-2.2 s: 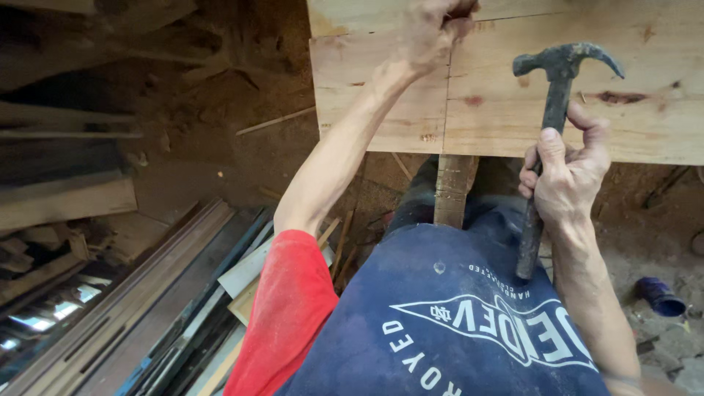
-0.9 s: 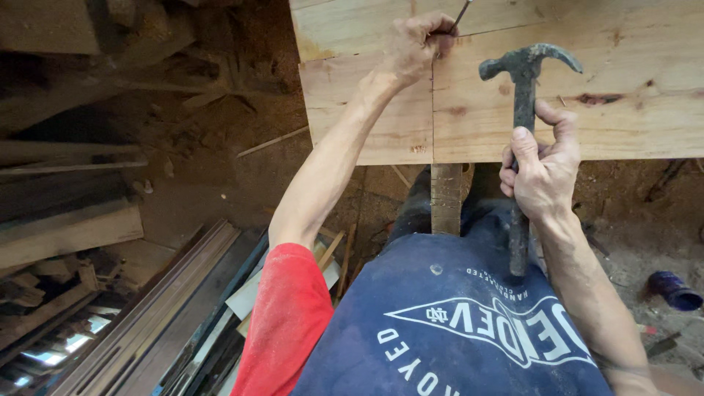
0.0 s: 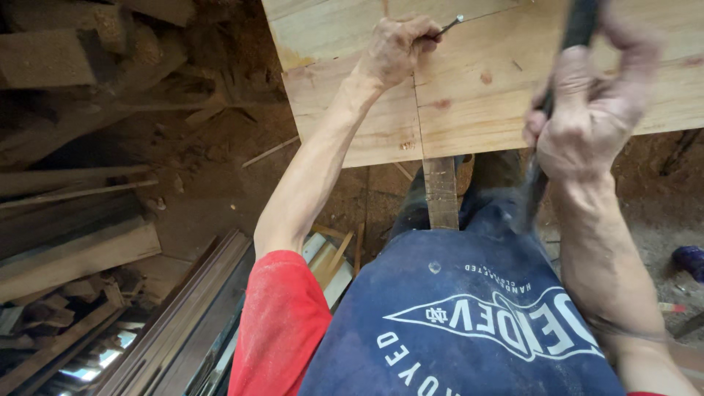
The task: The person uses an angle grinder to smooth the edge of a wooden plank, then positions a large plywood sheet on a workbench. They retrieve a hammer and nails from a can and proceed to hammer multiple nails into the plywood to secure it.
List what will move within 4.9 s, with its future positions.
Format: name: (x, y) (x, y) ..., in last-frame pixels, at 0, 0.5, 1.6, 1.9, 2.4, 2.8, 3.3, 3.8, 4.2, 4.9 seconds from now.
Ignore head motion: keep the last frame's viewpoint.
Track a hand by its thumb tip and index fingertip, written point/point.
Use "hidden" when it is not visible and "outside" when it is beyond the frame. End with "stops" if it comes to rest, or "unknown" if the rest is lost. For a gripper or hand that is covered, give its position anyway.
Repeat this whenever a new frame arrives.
claw hammer: (561, 88) (575, 84) (525, 85) (516, 70) (566, 58) (539, 87) (525, 117) (484, 119) (459, 106) (515, 70)
large steel nail: (444, 30) (428, 37) (431, 13) (434, 14) (437, 22) (417, 11) outside (390, 53) stops
left hand: (435, 39)/(437, 31) (424, 43)/(428, 40) (431, 30)/(434, 23) (434, 30)/(435, 26) (430, 42)/(433, 34) (418, 40)/(424, 33) (395, 24)/(398, 9) (384, 56)/(390, 52) (393, 52)/(389, 52) (389, 52)/(390, 50)
right hand: (554, 52)/(567, 33) (575, 60)/(590, 39) (516, 67)/(531, 38) (506, 36)/(514, 5) (552, 23)/outside (532, 69)/(548, 43) (520, 108)/(535, 82) (476, 111)/(486, 84) (451, 96)/(459, 74) (502, 62)/(507, 43)

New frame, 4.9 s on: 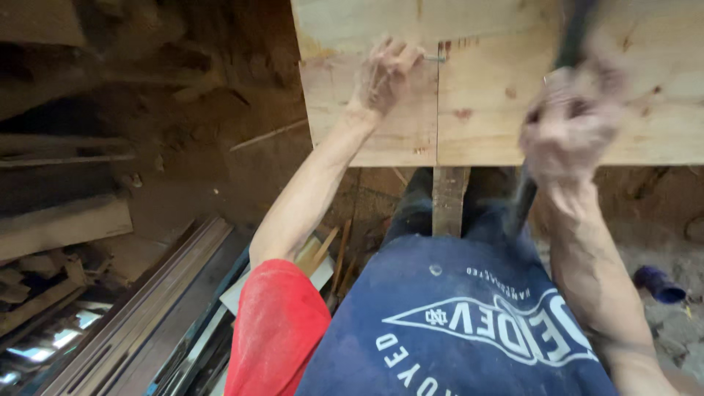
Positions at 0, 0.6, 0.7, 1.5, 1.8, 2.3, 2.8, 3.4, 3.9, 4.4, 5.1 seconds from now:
claw hammer: (557, 93) (586, 134) (601, 137) (599, 172) (589, 174) (570, 172) (574, 170) (557, 176) (510, 163) (485, 152) (486, 149)
large steel nail: (430, 59) (475, 106) (501, 112) (560, 106) (544, 90) (535, 87) stops
small thin nail: (543, 86) (543, 86) (543, 86) hidden hidden hidden hidden hidden (438, 87) (443, 92) (444, 91)
left hand: (415, 55)/(417, 53) (457, 100)/(459, 97) (485, 109)/(478, 108) (533, 81)/(533, 69) (515, 76)/(508, 75) (520, 45)/(519, 31) (526, 49)/(532, 37) (415, 77)/(418, 68) (436, 82)/(434, 67) (441, 90)/(436, 84) (438, 87)/(425, 66)
right hand: (544, 84)/(552, 65) (586, 123)/(608, 103) (597, 128)/(621, 111) (598, 164)/(624, 147) (587, 166)/(613, 148) (565, 166)/(592, 143) (570, 163)/(598, 143) (549, 170)/(578, 149) (498, 161)/(522, 136) (472, 147)/(492, 122) (479, 141)/(493, 118)

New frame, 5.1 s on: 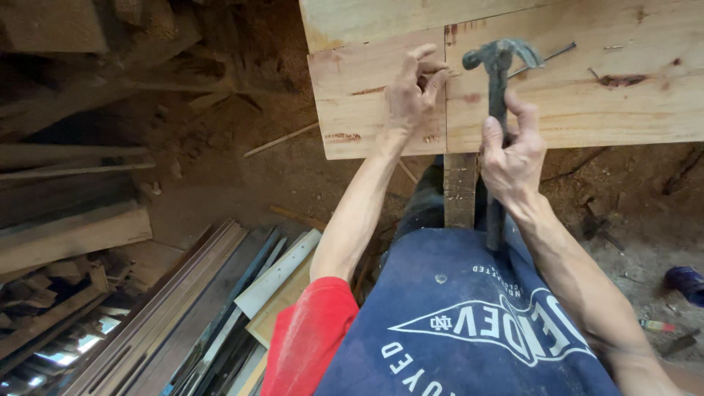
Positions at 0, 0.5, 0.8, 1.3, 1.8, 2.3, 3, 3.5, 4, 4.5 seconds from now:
claw hammer: (497, 126) (494, 126) (484, 131) (532, 114) (490, 118) (469, 134) (697, 152) (689, 156) (586, 186) (512, 195)
small thin nail: (594, 74) (594, 74) (594, 74) (594, 74) (594, 74) hidden hidden hidden hidden (452, 75)
left hand: (446, 70)/(432, 49) (447, 71)/(430, 43) (446, 70)/(430, 43) (429, 68)/(415, 46) (423, 63)/(413, 46) (414, 62)/(407, 50) (592, 77)/(587, 73) (592, 73)/(588, 66) (450, 86)/(447, 69) (446, 89)/(446, 66)
right hand: (489, 118)/(503, 94) (489, 117)/(496, 103) (488, 118)/(497, 103) (503, 116)/(517, 96) (484, 120)/(490, 109) (473, 125)/(478, 113) (696, 144)/outside (691, 146)/outside (584, 179)/(610, 157) (505, 186)/(530, 164)

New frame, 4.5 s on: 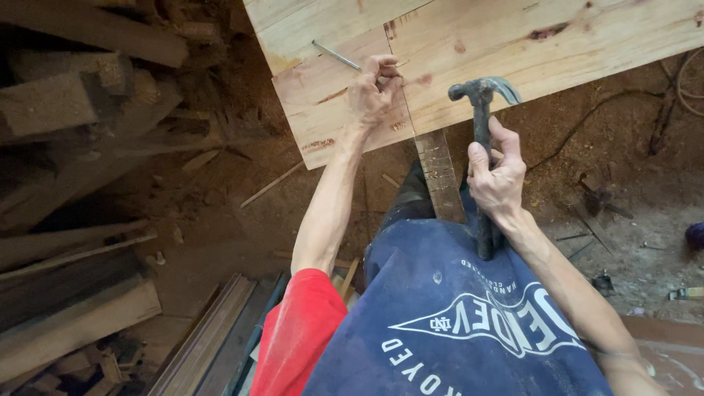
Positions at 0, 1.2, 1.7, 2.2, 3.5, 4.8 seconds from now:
claw hammer: (482, 154) (452, 122) (446, 126) (436, 129) (456, 125) (493, 134)
large steel nail: (339, 56) (339, 56) (339, 56) (339, 56) (339, 56) (432, 46)
small thin nail: (400, 64) (403, 77) (404, 81) hidden hidden hidden
left hand: (399, 78)/(393, 57) (400, 78)/(382, 49) (403, 77)/(384, 48) (389, 72)/(376, 46) (381, 72)/(371, 55) (424, 58)/(427, 51)
right hand: (473, 147)/(490, 121) (446, 116)/(456, 93) (441, 114)/(449, 93) (442, 110)/(447, 94) (460, 111)/(467, 95) (494, 117)/(501, 105)

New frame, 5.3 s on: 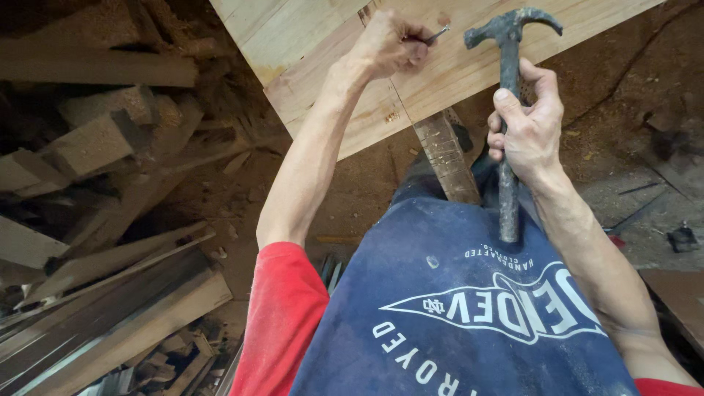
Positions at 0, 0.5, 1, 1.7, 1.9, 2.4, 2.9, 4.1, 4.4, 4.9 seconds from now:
claw hammer: (509, 108) (494, 92) (507, 81) (516, 90) (511, 98) (474, 107) (462, 114) (426, 37) (497, 74) (531, 25)
large steel nail: (433, 36) (435, 40) (434, 34) (439, 43) (431, 41) (368, 37) (375, 31) (382, 29) (399, 61) (457, 87)
left hand: (425, 50)/(432, 45) (424, 50)/(431, 45) (423, 47)/(431, 44) (422, 52)/(432, 46) (421, 52)/(429, 44) (372, 49)/(373, 41) (380, 45)/(380, 41) (385, 38)/(386, 35) (397, 58)/(394, 51) (441, 90)/(451, 82)
right hand: (502, 91)/(517, 66) (496, 74)/(500, 51) (505, 57)/(507, 38) (518, 68)/(525, 46) (510, 73)/(516, 52) (470, 109)/(474, 68) (453, 98)/(461, 69) (405, 23)/outside (480, 56)/(487, 34) outside

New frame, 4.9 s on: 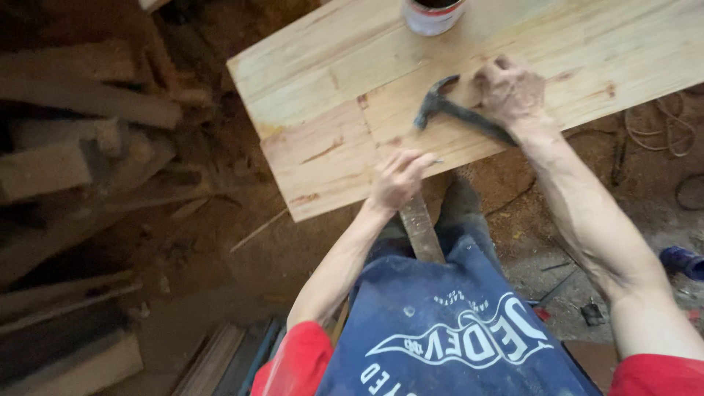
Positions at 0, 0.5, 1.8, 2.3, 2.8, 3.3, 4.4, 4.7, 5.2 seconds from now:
claw hammer: (484, 123) (484, 123) (484, 123) (484, 161) (432, 204) (427, 208) (431, 204) (442, 195) (416, 211)
large steel nail: (432, 162) (434, 160) (389, 180) stops
left hand: (419, 162)/(429, 157) (441, 158)/(433, 149) (385, 165)/(382, 160) (383, 159)/(378, 154) (385, 164)/(380, 160) (388, 165)/(382, 157) (385, 164)/(369, 146) (386, 163)/(369, 145) (377, 160)/(362, 144)
right hand: (478, 79)/(483, 74) (481, 76)/(488, 75) (459, 149)/(464, 138) (478, 162)/(485, 150) (425, 203)/(426, 182) (421, 196)/(426, 177) (422, 194)/(427, 176) (431, 188)/(437, 176) (422, 192)/(427, 178)

